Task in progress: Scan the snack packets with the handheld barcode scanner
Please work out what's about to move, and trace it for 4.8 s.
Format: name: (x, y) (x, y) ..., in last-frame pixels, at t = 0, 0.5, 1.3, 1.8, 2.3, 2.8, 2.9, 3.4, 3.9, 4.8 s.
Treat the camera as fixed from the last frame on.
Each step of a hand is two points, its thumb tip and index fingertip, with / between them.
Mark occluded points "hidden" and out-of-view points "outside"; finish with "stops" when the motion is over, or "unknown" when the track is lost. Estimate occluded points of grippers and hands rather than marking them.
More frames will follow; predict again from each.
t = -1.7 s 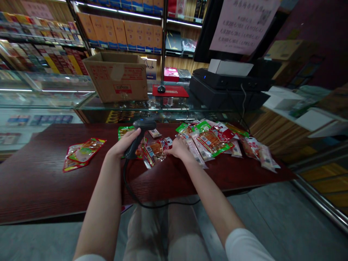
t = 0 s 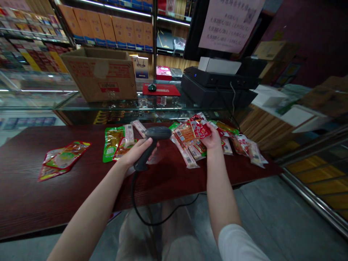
black handheld barcode scanner: (152, 141) (119, 128) (120, 137) (124, 132) (145, 138) (142, 135) (143, 136) (122, 132) (135, 134) (132, 132)
clear snack packet with red top: (192, 130) (207, 129) (203, 133) stops
slim pale pink snack packet: (140, 128) (140, 128) (147, 125) (151, 123) (165, 120) (168, 120) (168, 119) (197, 124) (191, 127) (169, 124)
slim pale pink snack packet: (129, 134) (129, 134) (129, 134) (129, 134) (129, 134) (129, 134) (129, 134) (129, 134) (129, 134) (158, 133)
left hand: (153, 138)/(158, 146) (122, 124)/(123, 132) (128, 135)/(125, 142) (127, 127)/(129, 136) (146, 134)/(152, 141) (143, 133)/(152, 138) (144, 134)/(153, 139) (128, 129)/(127, 135) (139, 131)/(140, 139) (135, 128)/(137, 138)
right hand: (205, 122)/(204, 119) (215, 123)/(220, 116) unknown

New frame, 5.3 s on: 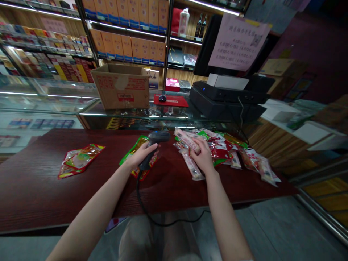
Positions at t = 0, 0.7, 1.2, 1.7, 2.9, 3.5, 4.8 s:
black handheld barcode scanner: (153, 144) (154, 145) (141, 141) (138, 138) (153, 147) (157, 149) (129, 135)
slim pale pink snack packet: (188, 141) (190, 140) (207, 141) (215, 139) (215, 139) (215, 139) hidden
red-edged orange snack packet: (142, 167) (142, 167) (142, 167) (154, 167) (195, 138) (191, 139) (217, 141)
green snack packet: (135, 150) (135, 150) (135, 150) (135, 150) (135, 150) (135, 150) (160, 157)
left hand: (159, 145)/(158, 148) (161, 146)/(157, 151) (147, 139)/(146, 145) (141, 134)/(146, 138) (157, 147)/(154, 156) (160, 148)/(160, 157) (132, 131)/(134, 138)
right hand: (193, 149)/(191, 140) (195, 148)/(196, 140) (205, 146)/(207, 142) (160, 164)/(163, 152) (199, 134)/(201, 132) (195, 135)/(197, 133) (162, 161)/(170, 143)

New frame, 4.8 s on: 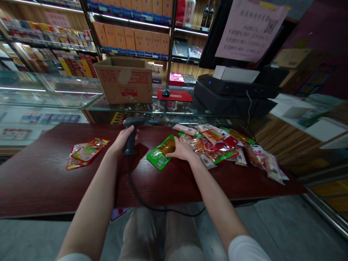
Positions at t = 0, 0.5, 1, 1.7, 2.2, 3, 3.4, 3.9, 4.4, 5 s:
black handheld barcode scanner: (132, 130) (144, 133) (156, 140) (161, 145) (156, 141) (91, 142) (91, 143) (98, 143) (146, 143) (138, 137)
green snack packet: (164, 152) (184, 132) (200, 128) (198, 130) (198, 130) (198, 138) (175, 143) (175, 143) (176, 142) (187, 141)
red snack packet with green and yellow print: (90, 150) (90, 150) (90, 150) (90, 150) (90, 150) (96, 147) (93, 148) (106, 145) (153, 149) (151, 149)
red snack packet with green and yellow print: (76, 159) (76, 159) (76, 159) (76, 159) (76, 159) (74, 163) (66, 154) (102, 158) (134, 161) (143, 153)
left hand: (135, 125)/(138, 132) (145, 131)/(150, 137) (157, 139)/(164, 145) (162, 143)/(167, 151) (159, 140)/(163, 145) (95, 142)/(96, 145) (95, 142)/(95, 146) (103, 141)/(105, 146) (150, 140)/(152, 148) (139, 135)/(146, 140)
right hand: (166, 156)/(174, 138) (186, 133)/(193, 125) (200, 130)/(201, 133) (198, 132)/(191, 135) (202, 135)/(194, 131) (211, 144)/(205, 138) (209, 147)/(205, 142) (203, 148)/(199, 145) (171, 153)/(171, 148) (154, 153)/(153, 138)

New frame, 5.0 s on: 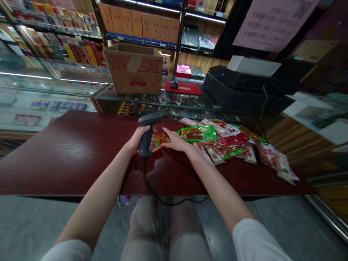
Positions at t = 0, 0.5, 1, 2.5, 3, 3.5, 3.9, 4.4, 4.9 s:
black handheld barcode scanner: (148, 128) (147, 128) (148, 128) (152, 130) (161, 131) (144, 125) (148, 125) (167, 132) (173, 135)
red snack packet with green and yellow print: (159, 141) (162, 145) (191, 124) (228, 128) (226, 128) (226, 128) (226, 128) hidden hidden
red snack packet with green and yellow print: (140, 150) (140, 150) (140, 150) (140, 150) (140, 150) (162, 144) (184, 130) (211, 124) (209, 125)
left hand: (150, 126)/(155, 131) (150, 126)/(154, 131) (151, 125)/(154, 131) (159, 126)/(154, 135) (163, 123)/(164, 133) (148, 118)/(149, 128) (152, 120)/(153, 129) (171, 128)/(170, 136) (177, 130)/(176, 139)
right hand: (162, 145)/(161, 130) (167, 150)/(161, 134) (188, 126)/(192, 121) (231, 128)/(235, 122) (205, 127)/(202, 125) (163, 145)/(169, 134) (182, 131)/(188, 121) (210, 123)/(215, 117) (208, 122)/(213, 117)

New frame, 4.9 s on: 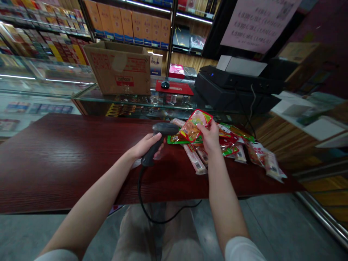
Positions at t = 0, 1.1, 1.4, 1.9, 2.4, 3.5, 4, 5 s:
black handheld barcode scanner: (159, 138) (159, 133) (166, 137) (238, 137) (241, 143) (229, 122) (211, 134) (197, 130)
red snack packet with green and yellow print: (196, 126) (218, 130) (218, 130) (218, 130) (224, 128) (170, 126) (168, 131) (158, 118)
left hand: (162, 133)/(163, 142) (160, 131)/(163, 135) (168, 140)/(165, 139) (175, 145)/(175, 143) (216, 131)/(204, 129) (169, 129)/(167, 124) (167, 137)/(167, 130) (150, 115)/(159, 116)
right hand: (197, 123)/(202, 118) (178, 141)/(180, 137) (165, 149)/(169, 140) (230, 142)/(226, 141) (237, 146)/(233, 141) (225, 125)/(220, 123) (207, 134)/(203, 132) (193, 134)/(190, 135)

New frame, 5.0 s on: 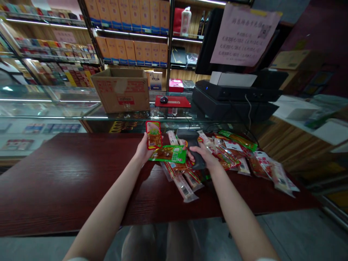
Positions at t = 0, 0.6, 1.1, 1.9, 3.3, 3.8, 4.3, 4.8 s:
black handheld barcode scanner: (193, 144) (187, 146) (195, 146) (201, 147) (192, 149) (192, 149) (193, 148) (200, 146)
green snack packet: (169, 154) (169, 154) (169, 154) (169, 154) (152, 135) (153, 135) (130, 146) (108, 157)
red snack packet with green and yellow print: (154, 135) (152, 133) (130, 146) (108, 156) (112, 159) stops
left hand: (148, 130)/(157, 131) (146, 129)/(156, 129) (132, 144)/(129, 142) (135, 145)/(130, 142) (155, 138)/(151, 136) (154, 138)/(152, 135) unknown
right hand: (190, 147)/(187, 148) (183, 153)/(182, 152) (192, 148)/(189, 147) (196, 146)/(197, 146) (188, 157)/(186, 155) (189, 158)/(188, 156) (191, 155)/(189, 154) (196, 150)/(193, 148)

